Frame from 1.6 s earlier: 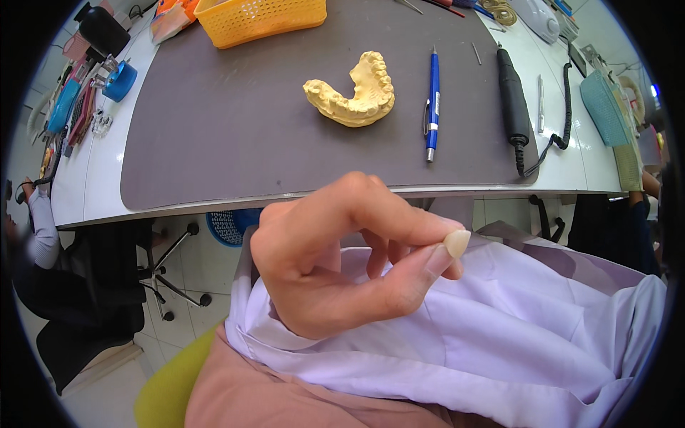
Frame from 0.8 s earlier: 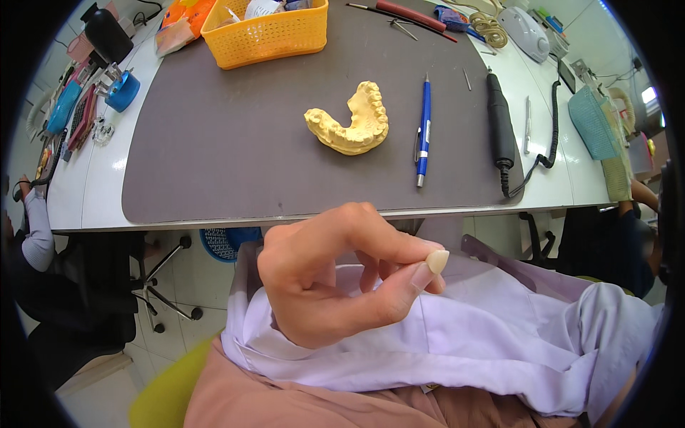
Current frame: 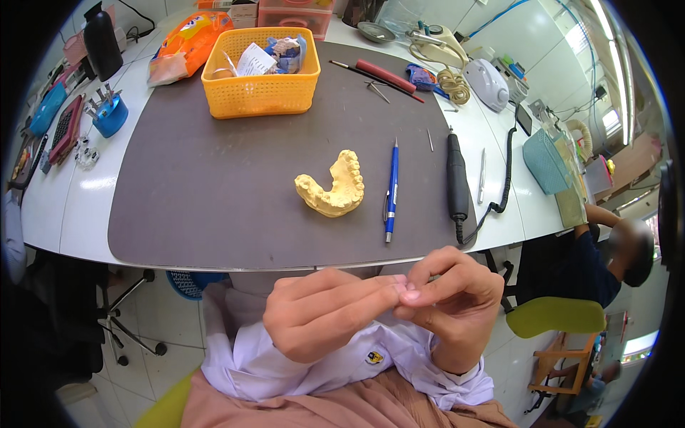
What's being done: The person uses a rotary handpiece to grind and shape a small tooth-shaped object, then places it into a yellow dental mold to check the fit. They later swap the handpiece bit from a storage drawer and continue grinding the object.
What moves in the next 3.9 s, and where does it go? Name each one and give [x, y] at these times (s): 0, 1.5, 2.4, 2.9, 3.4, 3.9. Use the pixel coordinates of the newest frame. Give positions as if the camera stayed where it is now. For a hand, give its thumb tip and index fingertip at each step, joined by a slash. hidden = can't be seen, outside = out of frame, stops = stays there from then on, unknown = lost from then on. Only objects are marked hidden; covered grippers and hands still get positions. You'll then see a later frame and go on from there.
yellow dental mold: [333, 195] [328, 211] [317, 245] stops
left hand: [372, 298]/[391, 283] [323, 228]/[316, 196] [314, 267]/[314, 225] [311, 270]/[311, 227] [297, 266]/[307, 227] [301, 266]/[309, 228]
right hand: [394, 309]/[408, 288] [347, 234]/[340, 191] [344, 258]/[350, 231] [353, 261]/[350, 237] [341, 274]/[339, 230] [345, 274]/[342, 233]

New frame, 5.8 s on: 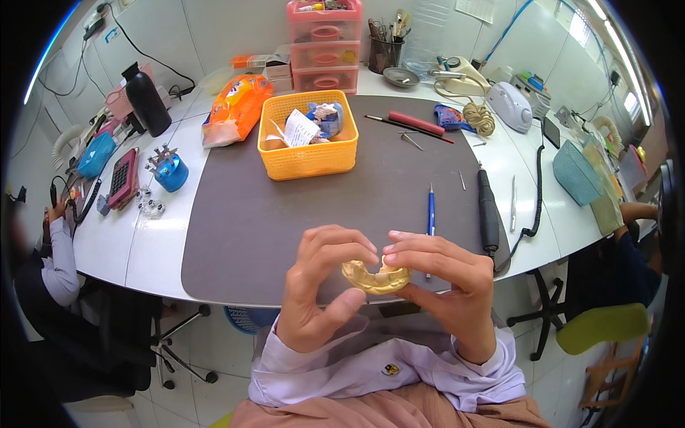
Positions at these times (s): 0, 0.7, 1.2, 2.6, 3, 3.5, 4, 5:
small ivory tooth crown: [371, 269] [425, 312] [453, 331] [459, 301] [456, 344] [447, 354] [457, 343] [441, 371]
yellow dental mold: [377, 278] [427, 317] [459, 340] [454, 313] [439, 348] [434, 354] [443, 345] [437, 364]
left hand: [367, 288]/[369, 261] [412, 297]/[421, 304] [445, 323]/[446, 329] [451, 324]/[466, 280] [432, 341]/[465, 339] [425, 337]/[462, 359] [437, 323]/[467, 343] [419, 371]/[459, 349]
right hand: [394, 286]/[396, 260] [437, 324]/[445, 294] [451, 352]/[472, 324] [443, 351]/[468, 321] [451, 353]/[471, 325] [440, 369]/[460, 334] [449, 359]/[470, 327] [436, 377]/[456, 350]

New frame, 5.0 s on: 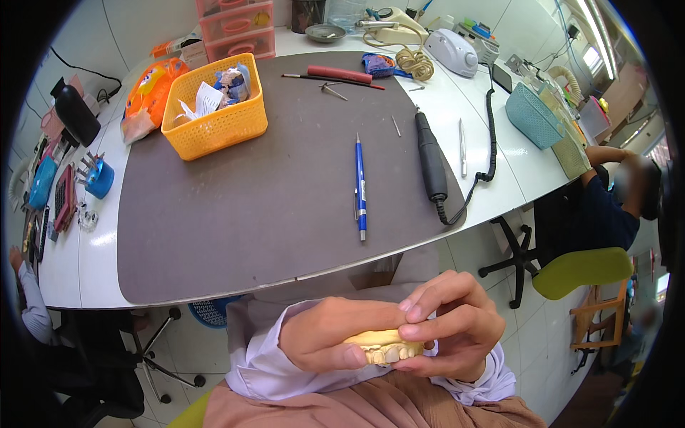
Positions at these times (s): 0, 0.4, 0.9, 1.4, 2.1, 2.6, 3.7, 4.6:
small ivory tooth crown: [392, 354] [384, 364] [382, 350] [383, 334] [383, 320] [387, 315] hidden hidden
yellow dental mold: [385, 346] [370, 353] [375, 341] [373, 324] [380, 307] [382, 305] [388, 307] [385, 302]
left hand: [358, 360]/[414, 323] [352, 380]/[406, 332] [352, 354]/[410, 318] [356, 347]/[397, 299] [366, 345]/[388, 291] [374, 315]/[392, 284] [391, 320]/[393, 284] [378, 313]/[395, 285]
right hand: [390, 360]/[405, 329] [388, 369]/[396, 343] [383, 360]/[398, 328] [384, 340]/[397, 296] [388, 324]/[400, 274] [392, 320]/[402, 275] [393, 319]/[406, 277] unknown

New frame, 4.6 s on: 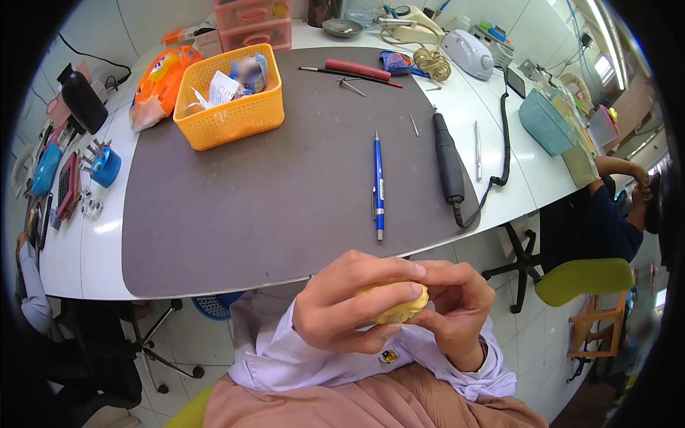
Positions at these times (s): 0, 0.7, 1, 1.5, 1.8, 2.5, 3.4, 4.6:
small ivory tooth crown: hidden hidden hidden [397, 319] [402, 320] [413, 320] [415, 313] hidden
yellow dental mold: [401, 304] [399, 303] [399, 303] [402, 308] [405, 314] [413, 307] [405, 302] [359, 267]
left hand: [392, 314]/[414, 287] [393, 316]/[413, 284] [390, 315]/[412, 284] [388, 314]/[413, 283] [388, 314]/[416, 279] [397, 314]/[417, 265] [408, 315]/[411, 275] [375, 268]/[361, 236]

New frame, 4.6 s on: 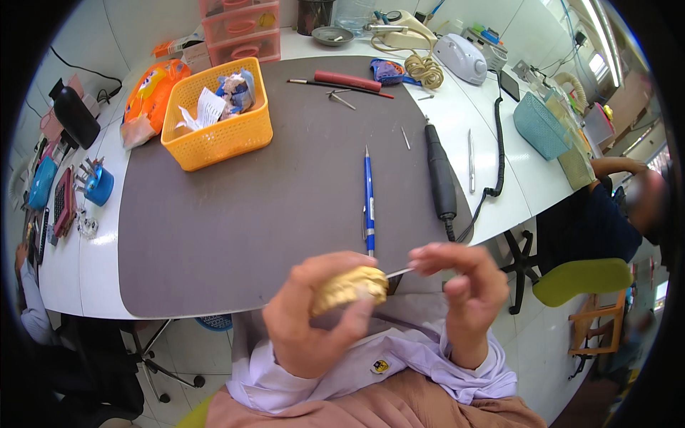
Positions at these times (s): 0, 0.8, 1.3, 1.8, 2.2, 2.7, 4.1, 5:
yellow dental mold: [350, 290] [280, 213] stops
black rotary handpiece: [440, 173] [474, 154] [490, 174] [466, 192] [430, 179] [447, 189] stops
grinding bit with gray-green tip: [426, 118] [487, 76] [527, 118] [521, 97] [476, 101] [426, 109] [430, 93] [433, 90]
thin metal bur: [406, 138] [406, 138] [406, 138] [406, 138] [406, 138] hidden [435, 98] [438, 103]
left hand: [365, 291]/[350, 261] [368, 220]/[351, 161] [481, 233]/[458, 212] [467, 234]/[442, 224] [440, 222]/[432, 218] [454, 233]/[437, 217] [453, 232]/[438, 224] [455, 231]/[439, 226]
right hand: [430, 276]/[437, 243] [464, 180]/[468, 142] [517, 172]/[468, 167] [526, 92]/[504, 103] [417, 138]/[426, 133] [433, 125]/[435, 122] [441, 111]/[434, 91] [444, 113]/[438, 95]

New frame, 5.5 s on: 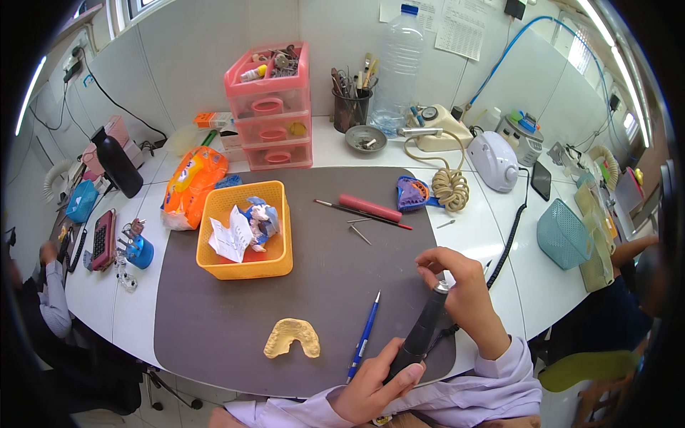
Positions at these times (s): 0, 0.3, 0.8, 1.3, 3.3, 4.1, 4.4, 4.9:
black rotary handpiece: [422, 331] [415, 354] [337, 359] [290, 341] [222, 301] [230, 230] [230, 212] [247, 228]
thin metal bur: [426, 264] [418, 263] [406, 261] [406, 261] [406, 261] hidden hidden hidden
left hand: [420, 368]/[421, 356] [417, 392]/[422, 373] [352, 404]/[365, 373] [318, 385]/[329, 353] [239, 326]/[266, 297] [240, 236]/[262, 216] [232, 210]/[263, 206] [255, 234]/[276, 215]
right hand: [427, 273]/[426, 260] [427, 255]/[423, 240] [414, 240]/[412, 228] [269, 80]/[265, 72] [296, 59]/[292, 52] [286, 67]/[277, 61] [283, 61]/[273, 51] [291, 69]/[277, 60]

